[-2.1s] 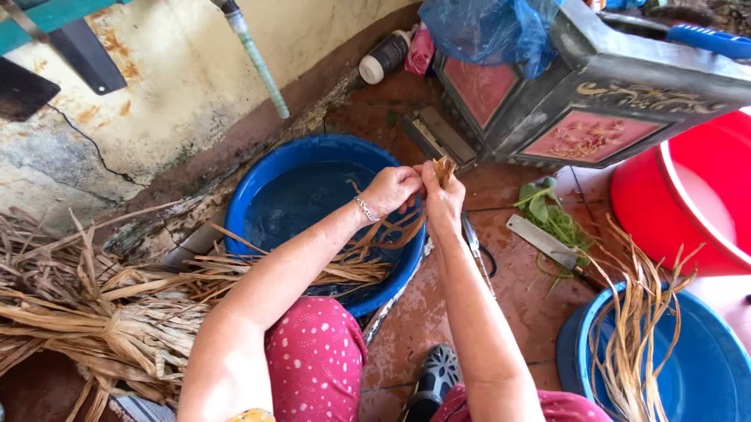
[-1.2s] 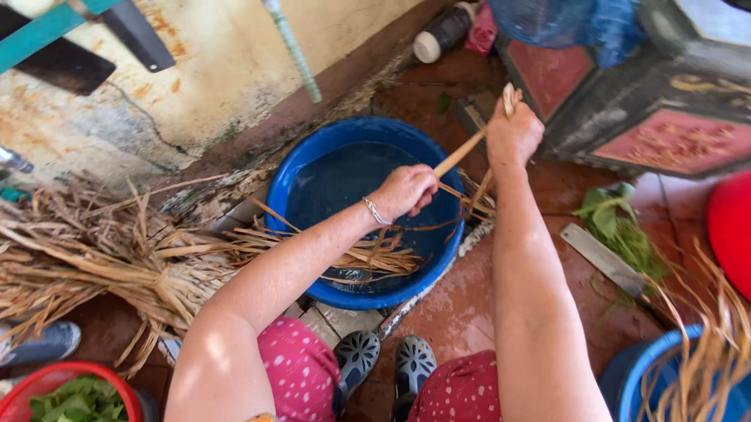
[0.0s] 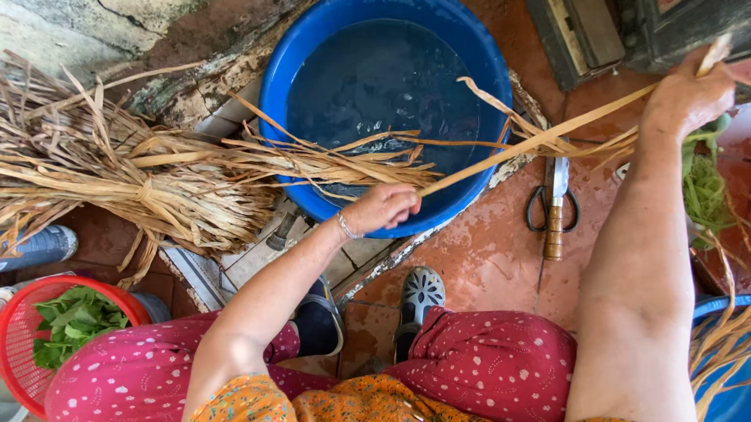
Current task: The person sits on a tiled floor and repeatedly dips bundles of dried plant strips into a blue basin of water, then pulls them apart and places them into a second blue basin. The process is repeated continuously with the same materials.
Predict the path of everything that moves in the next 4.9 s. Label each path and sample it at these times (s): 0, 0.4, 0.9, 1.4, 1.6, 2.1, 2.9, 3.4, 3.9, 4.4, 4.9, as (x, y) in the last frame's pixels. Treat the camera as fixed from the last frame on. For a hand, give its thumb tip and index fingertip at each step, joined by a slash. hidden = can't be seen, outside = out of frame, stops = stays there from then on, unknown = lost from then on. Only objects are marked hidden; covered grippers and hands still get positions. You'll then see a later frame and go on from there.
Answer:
bunch of dried plant strips: (563, 131) (546, 84) (459, 174) (455, 129) (460, 138) (478, 155) (542, 82) (534, 104) (571, 116) (557, 80) (418, 121)
long sheaf of dried plant strips: (334, 166) (334, 166) (337, 185) (347, 172) stops
left hand: (412, 200)/(410, 214) (354, 140)/(358, 115) (364, 171)/(359, 166) (373, 137)/(375, 131) (398, 152)/(400, 143) (476, 124)/(473, 127) (485, 154)/(481, 180) (429, 195)/(422, 213) (392, 204)/(385, 220) (323, 137)/(310, 114) (394, 218)/(391, 205)
right hand: (702, 51)/(687, 67) (665, 20)/(647, 11) (414, 168)/(413, 161) (443, 104)/(439, 104) (458, 96)/(458, 92) (485, 103)/(466, 98) outside outside (747, 45)/(740, 37) outside (441, 119)/(447, 121)

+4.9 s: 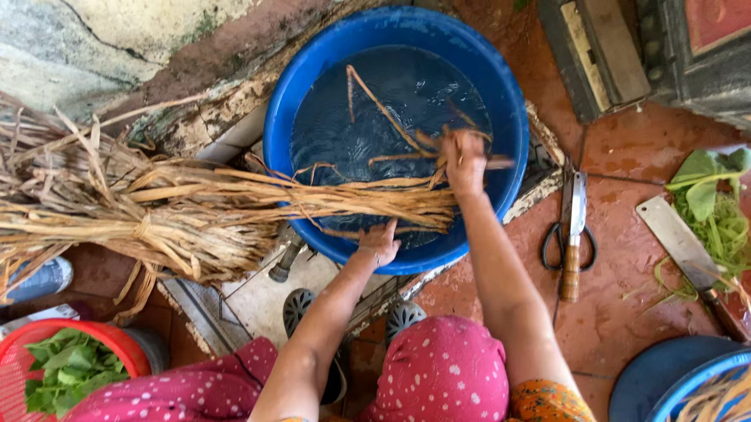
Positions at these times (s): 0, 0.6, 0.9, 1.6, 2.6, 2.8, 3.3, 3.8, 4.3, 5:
bunch of dried plant strips: (425, 143) (445, 160) (449, 187) (511, 164) (541, 158) (581, 157) (533, 111) (459, 145) (480, 159) (464, 180)
long sheaf of dried plant strips: (358, 199) (358, 199) (358, 199) (358, 199) (358, 199) (358, 199) (358, 199) (351, 212) (342, 218) (342, 218)
left hand: (399, 240)/(396, 226) (357, 179)/(363, 180) (410, 183)/(418, 184) (493, 167)/(494, 173) (437, 240)/(431, 246) (422, 238)/(416, 241) (378, 177)/(379, 169) (393, 202)/(381, 188) (367, 165)/(368, 167) (462, 143)/(462, 150)
right hand: (450, 141)/(455, 142) (477, 136)/(469, 139) (466, 145)/(464, 138) (541, 116)/(522, 123) (696, 105)/(686, 98) outside/(745, 112) (649, 58)/(635, 56) (446, 177)/(445, 172) (498, 122)/(508, 114) (477, 132)/(461, 134)

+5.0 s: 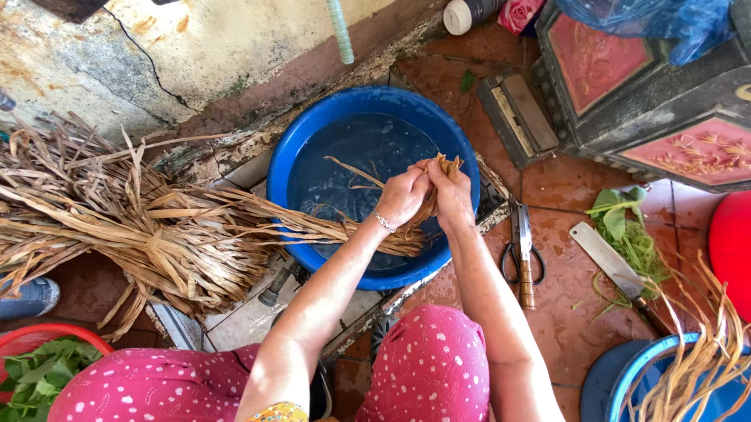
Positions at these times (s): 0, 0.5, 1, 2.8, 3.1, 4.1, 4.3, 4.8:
bunch of dried plant strips: (428, 202) (438, 179) (460, 189) (398, 184) (392, 202) (463, 201) (464, 192) (494, 194)
long sheaf of dried plant strips: (329, 231) (329, 231) (329, 231) (346, 230) (337, 258) (348, 233) stops
left hand: (425, 176)/(425, 183) (432, 184)/(436, 200) (434, 222)/(435, 238) (373, 251)/(376, 221) (353, 268)/(365, 255) (488, 220)/(487, 199) (488, 206)/(486, 195) (503, 199)/(490, 181)
right hand: (434, 164)/(423, 166) (460, 140)/(452, 148) (514, 141)/(504, 145) (423, 203)/(423, 203) (411, 222)/(412, 221) (500, 174)/(497, 159) (566, 162)/(578, 135) (528, 194)/(535, 182)

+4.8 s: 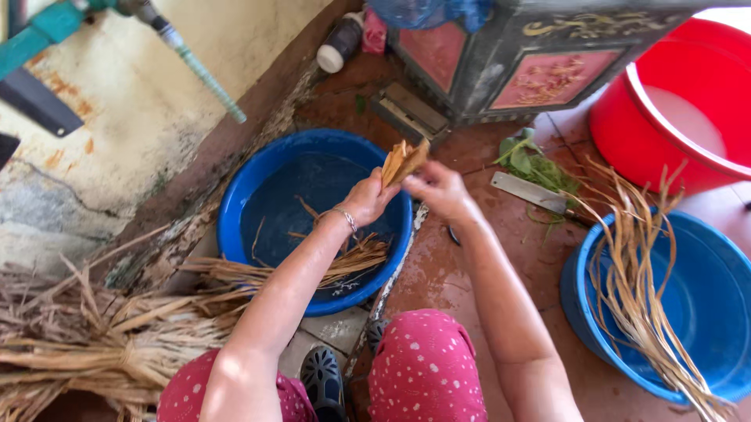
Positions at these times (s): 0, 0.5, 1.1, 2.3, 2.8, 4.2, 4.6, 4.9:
bunch of dried plant strips: (381, 188) (441, 189) (681, 313) (619, 282) hidden hidden hidden hidden
bunch of dried plant strips: hidden hidden hidden hidden hidden (367, 218) (388, 235) (392, 241)
long sheaf of dried plant strips: (293, 275) (293, 275) (293, 275) (314, 279) (312, 308) (288, 275) stops
left hand: (400, 189)/(385, 179) (393, 237)/(389, 160) (368, 240)/(384, 200) (335, 279)/(336, 267) (329, 299)/(327, 301) (372, 213)/(377, 225) (390, 222)/(393, 236) (391, 240)/(391, 253)
right hand: (409, 176)/(414, 165) (469, 159)/(466, 161) outside (541, 248)/(541, 245) (420, 260)/(418, 253) (374, 199)/(362, 205) (431, 167)/(423, 169) (458, 175)/(451, 176)

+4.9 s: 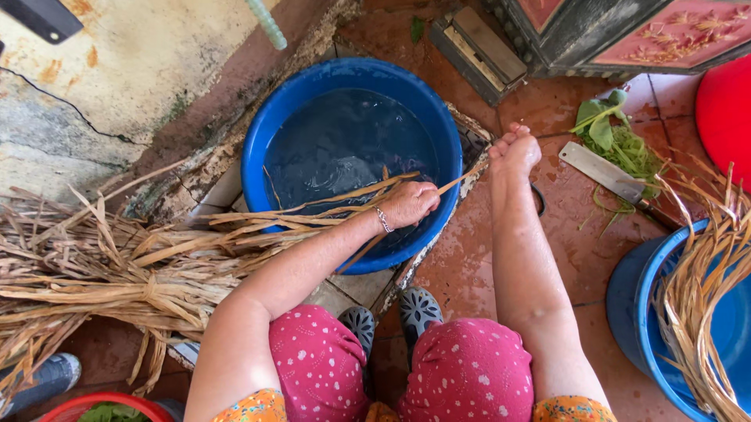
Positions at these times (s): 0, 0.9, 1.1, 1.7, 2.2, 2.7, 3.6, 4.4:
bunch of dried plant strips: (432, 193) (472, 223) (461, 228) (384, 240) (421, 193) (431, 178) (417, 181) (463, 177)
long sheaf of dried plant strips: (311, 220) (311, 220) (311, 220) (335, 217) stops
left hand: (435, 195)/(432, 210) (405, 237)/(397, 247) (384, 248)/(379, 256) (364, 216)/(362, 209) (393, 218)/(396, 195) (403, 231)/(406, 213) (440, 152)/(442, 169) (451, 188)/(450, 203)
right hand: (522, 127)/(514, 127) (613, 185)/(608, 179) (600, 182)/(593, 179) (416, 223)/(410, 222) (442, 184)/(442, 188) (459, 157)/(460, 156) (448, 139)/(428, 140) (532, 121)/(526, 114)

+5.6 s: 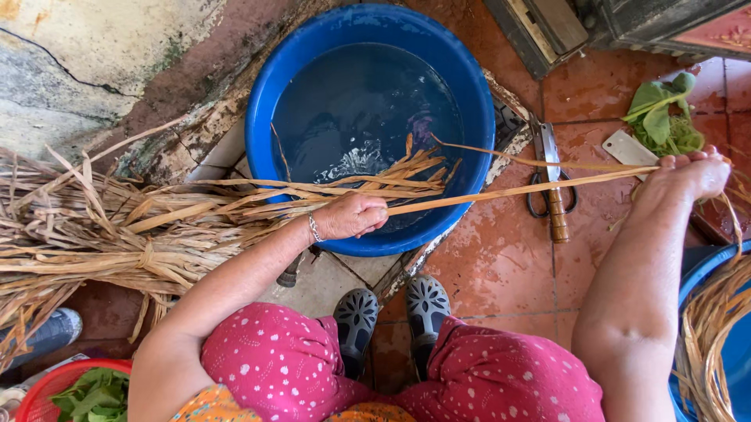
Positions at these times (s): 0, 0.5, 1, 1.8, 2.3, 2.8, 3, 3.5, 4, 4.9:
bunch of dried plant strips: (516, 188) (465, 128) (450, 140) (453, 134) (461, 148) (509, 133) (510, 136) (530, 164) (532, 189) (506, 114)
long sheaf of dried plant strips: (340, 193) (340, 193) (346, 183) (308, 232) stops
left hand: (383, 213)/(374, 225) (353, 161)/(353, 150) (363, 190)/(364, 190) (417, 152)/(422, 146) (496, 111)/(491, 135) (495, 150)/(490, 168) (486, 165)/(478, 181) (462, 200)/(449, 217) (423, 227)/(411, 243) (318, 145)/(321, 119)
right hand: (721, 154)/(711, 146) (547, 99)/(542, 95) (518, 114)/(517, 108) (485, 109)/(487, 108) (531, 82)/(497, 88) (630, 46)/(602, 54) (652, 54)/(633, 53) (699, 119)/(690, 115) (711, 163)/(702, 152) (631, 83)/(616, 78)

